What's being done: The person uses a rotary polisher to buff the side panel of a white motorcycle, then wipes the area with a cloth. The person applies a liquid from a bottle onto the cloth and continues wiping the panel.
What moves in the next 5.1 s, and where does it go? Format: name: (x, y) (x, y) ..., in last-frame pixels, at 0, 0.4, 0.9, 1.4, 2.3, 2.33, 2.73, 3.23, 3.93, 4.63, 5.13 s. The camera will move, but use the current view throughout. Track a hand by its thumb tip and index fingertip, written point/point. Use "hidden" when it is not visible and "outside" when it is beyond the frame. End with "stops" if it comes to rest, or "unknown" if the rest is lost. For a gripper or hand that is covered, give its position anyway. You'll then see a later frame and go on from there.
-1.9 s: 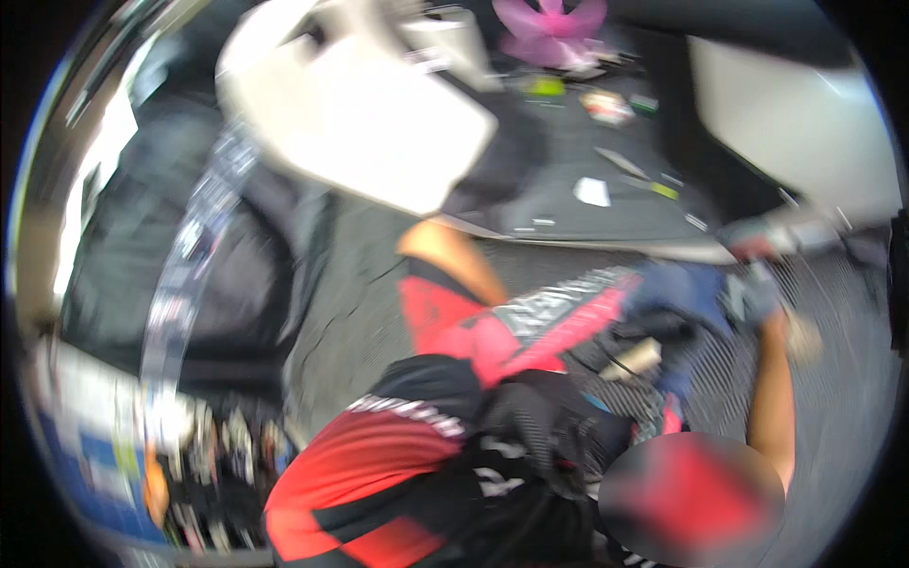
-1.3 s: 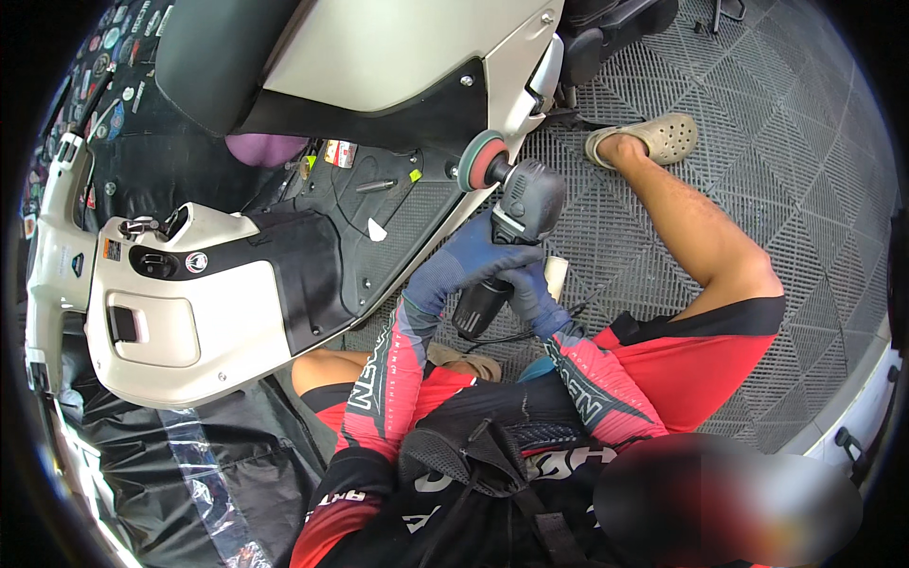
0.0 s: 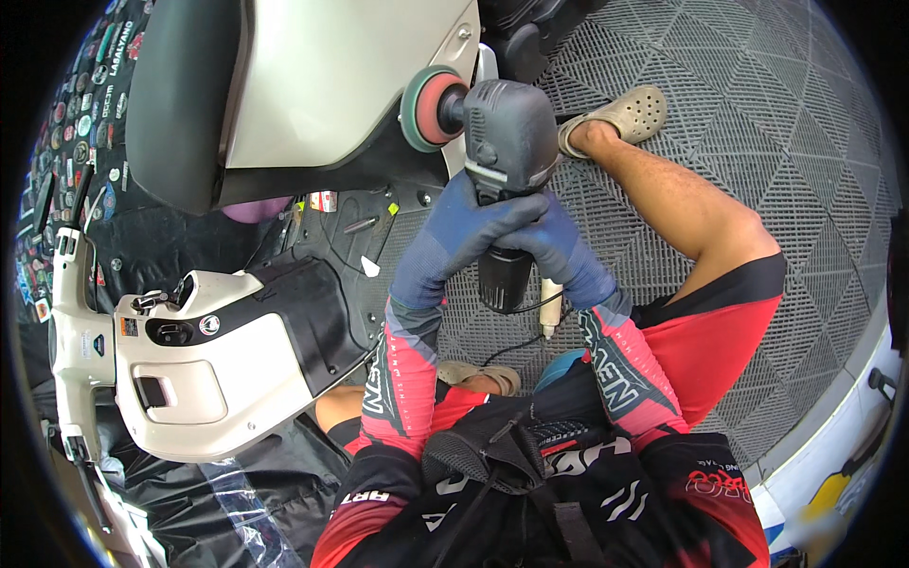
black rotary polisher with red and green pad: (504, 163) (499, 198) (506, 182) (498, 185) (496, 225) (497, 227) (496, 210) (512, 163) (688, 156) (735, 175) (691, 89)
silver folding passenger footpeg: (487, 62) (487, 62) (487, 62) (487, 62) (487, 62) (487, 62) (487, 62) (487, 62) (487, 62) (500, 126) (510, 129)
left hand: (536, 204)/(529, 180) (530, 236)/(521, 213) (542, 216)/(522, 189) (535, 218)/(523, 201) (522, 256)/(513, 239) (521, 259)/(514, 242) (526, 241)/(507, 217) (542, 195)/(531, 181) (551, 151)/(521, 108) (546, 147)/(527, 125) (670, 149)/(648, 111)
right hand: (491, 243)/(485, 208) (489, 269)/(478, 242) (495, 253)/(483, 231) (494, 254)/(483, 232) (484, 280)/(474, 259) (483, 282)/(473, 262) (486, 274)/(472, 255) (496, 235)/(485, 208) (654, 170)/(628, 144) (722, 184)/(706, 153) (678, 147)/(671, 100)

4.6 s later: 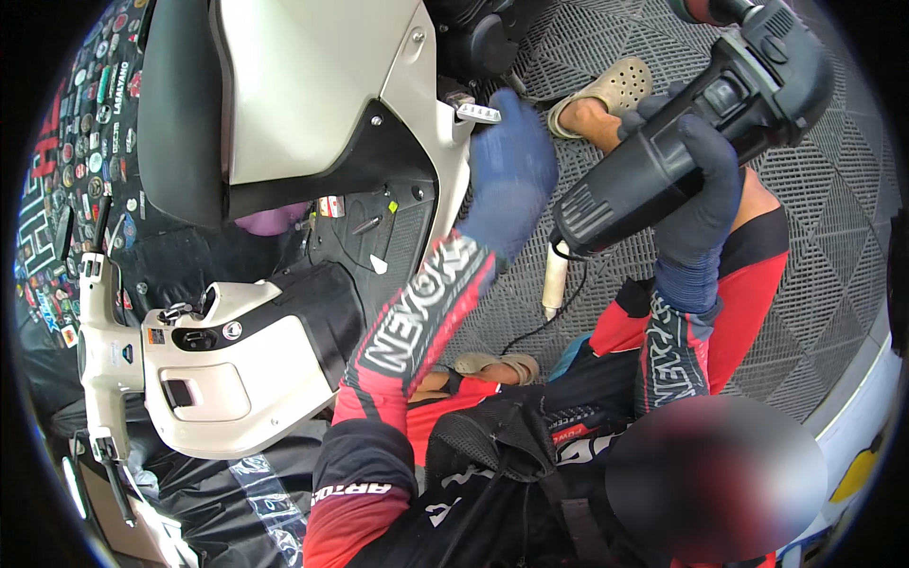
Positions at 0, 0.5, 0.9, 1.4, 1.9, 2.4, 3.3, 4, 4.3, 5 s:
black rotary polisher with red and green pad: (703, 121) (646, 43) (649, 35) (627, 41) (605, 62) (546, 70) (512, 79) (500, 71) (508, 67) (515, 45)
left hand: (526, 127)/(506, 109) (630, 105)/(611, 74) (685, 129)/(609, 27) (653, 158)/outside (576, 78)/(587, 52) (522, 79)/(554, 62) (510, 83)/(529, 57) (491, 77)/(526, 46) (505, 75)/(531, 45) (530, 52)/(553, 25)
right hand: (689, 131)/(670, 104) (642, 103)/(633, 60) (614, 124)/(610, 44) (646, 25)/outside (648, 47)/outside (600, 68)/(553, 22) (576, 81)/(533, 33) (573, 87)/(527, 33) (578, 88)/(534, 31) (591, 76)/(554, 10)

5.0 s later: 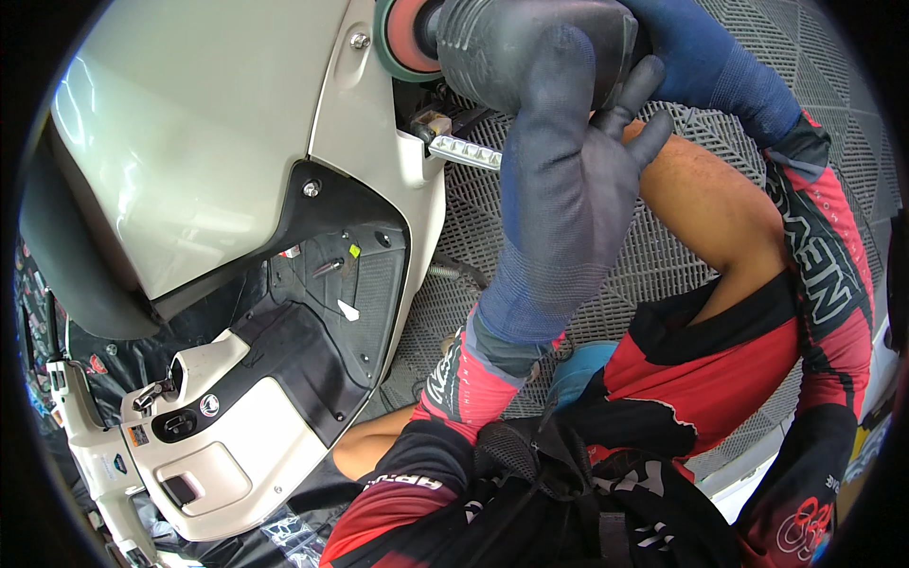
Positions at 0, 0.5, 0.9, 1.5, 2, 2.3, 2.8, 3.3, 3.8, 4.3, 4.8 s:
black rotary polisher with red and green pad: (511, 45) (505, 26) (495, 28) (503, 9) outside (499, 2) outside (430, 82) outside (400, 136) outside
left hand: (559, 69)/(579, 19) (568, 49)/(587, 4) (573, 50)/(588, 5) (574, 21)/outside (612, 63)/outside (607, 75)/outside (639, 71)/(595, 0) (418, 149)/(462, 43) (569, 0)/outside (478, 204)/(446, 83) outside
right hand: (610, 87)/outside (614, 69)/outside (612, 72)/outside (588, 34)/outside (570, 25)/outside (573, 28)/outside (573, 21)/outside (524, 80)/outside (566, 46)/outside (503, 121)/(418, 12) (561, 57)/outside

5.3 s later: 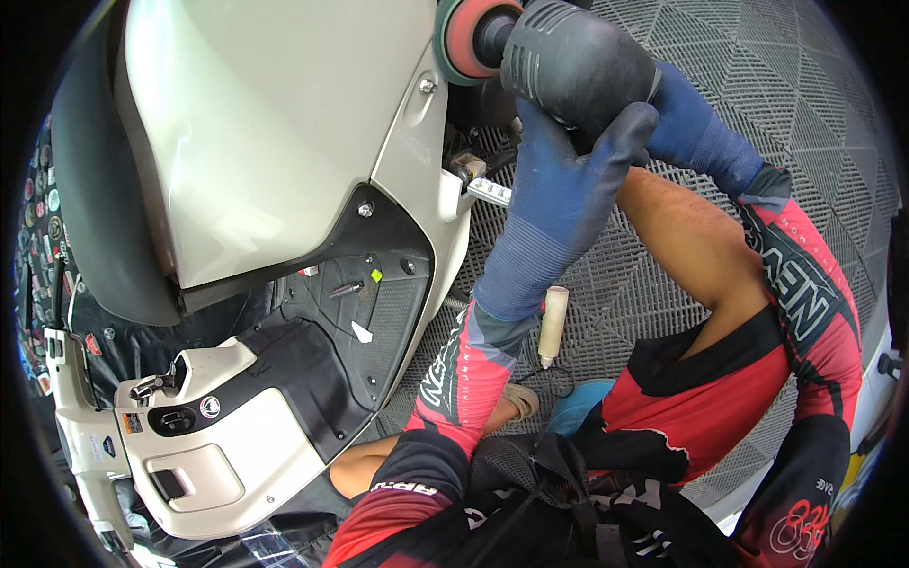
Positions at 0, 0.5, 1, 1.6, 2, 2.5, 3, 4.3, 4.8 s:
black rotary polisher with red and green pad: (572, 65) (571, 53) (562, 37) outside (556, 83) (578, 56) (573, 59) (505, 231) (513, 216)
left hand: (645, 113)/(577, 74) (647, 94)/(581, 51) (657, 80)/(573, 38) (680, 46)/(591, 11) (636, 117)/(569, 84) (651, 109)/(641, 95) (646, 119)/(608, 83) (552, 292)/(470, 236) (558, 271)/(481, 218)
right hand: (600, 146)/(583, 72) (600, 141)/(582, 63) (602, 143)/(578, 62) (606, 138)/(586, 65) (608, 170)/(579, 92) (658, 163)/(612, 64) (661, 166)/(632, 44) (479, 308)/(484, 273) (484, 303)/(496, 260)

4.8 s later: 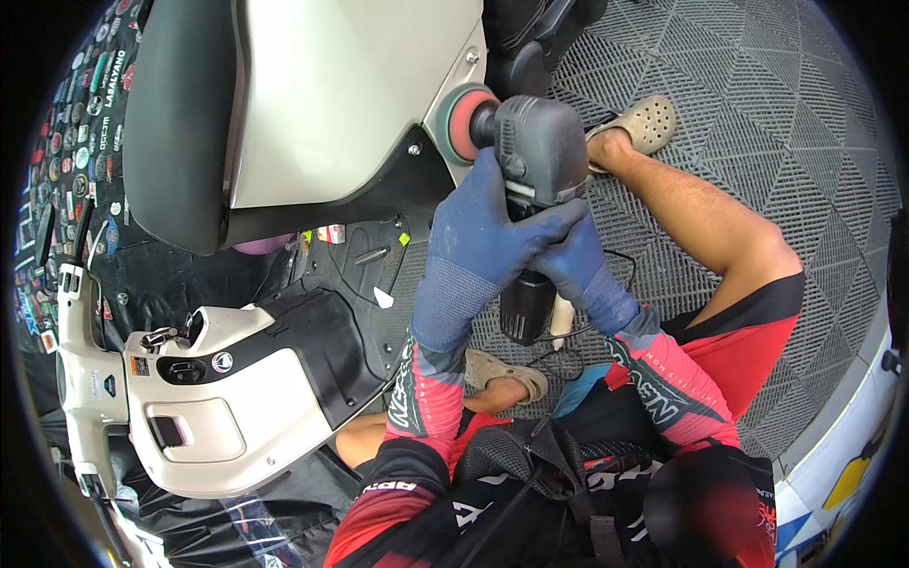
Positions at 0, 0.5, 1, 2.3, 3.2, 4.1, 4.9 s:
black rotary polisher with red and green pad: (540, 170) (559, 137) (555, 137) (584, 93) (547, 147) (533, 157) (453, 337)
left hand: (578, 208)/(513, 167) (591, 183)/(530, 145) (609, 180)/(520, 154) (595, 123)/(557, 83) (589, 180)/(533, 143) (571, 208)/(505, 161) (491, 391)/(465, 332)
right hand: (509, 253)/(522, 218) (517, 224)/(538, 185) (535, 228)/(543, 180) (518, 171)/(564, 116) (520, 239)/(538, 179) (485, 248)/(491, 209) (474, 414)/(448, 340)

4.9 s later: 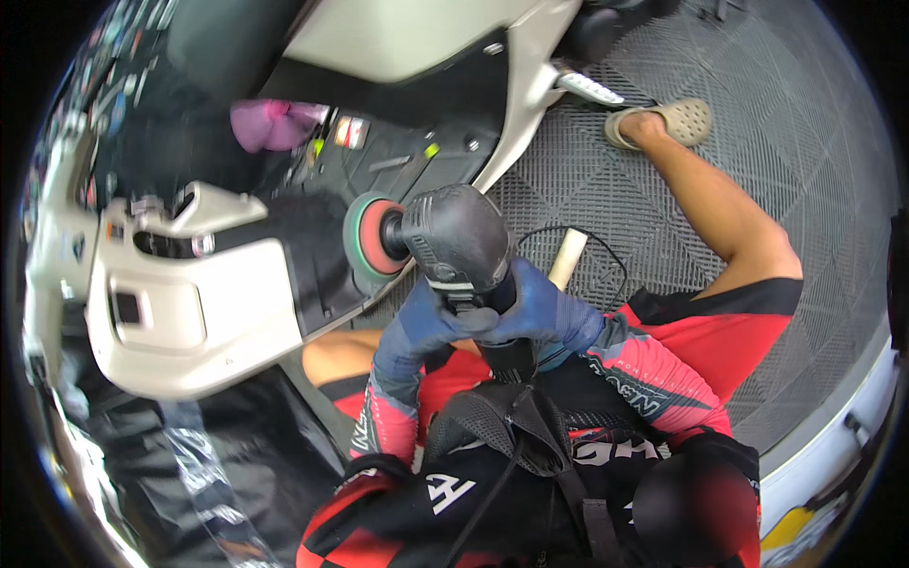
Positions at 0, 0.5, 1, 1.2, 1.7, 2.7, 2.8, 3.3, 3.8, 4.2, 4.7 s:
black rotary polisher with red and green pad: (462, 256) (462, 288) (579, 270) (603, 280) (603, 301) (614, 305) (610, 305) (538, 321) stops
black scooter seat: (227, 43) (227, 43) (227, 43) (227, 43) (227, 43) (227, 43) (227, 43) outside (199, 29) (177, 89) (214, 0)
left hand: (492, 319)/(475, 254) (507, 300)/(486, 274) (582, 302)/(585, 270) (590, 297)/(589, 273) (577, 301)/(575, 281) (558, 300)/(551, 279) (553, 297)/(547, 276) (569, 225)/(567, 176) unknown
right hand: (473, 337)/(458, 256) (561, 289)/(575, 262) (625, 142)/(643, 136) outside unknown

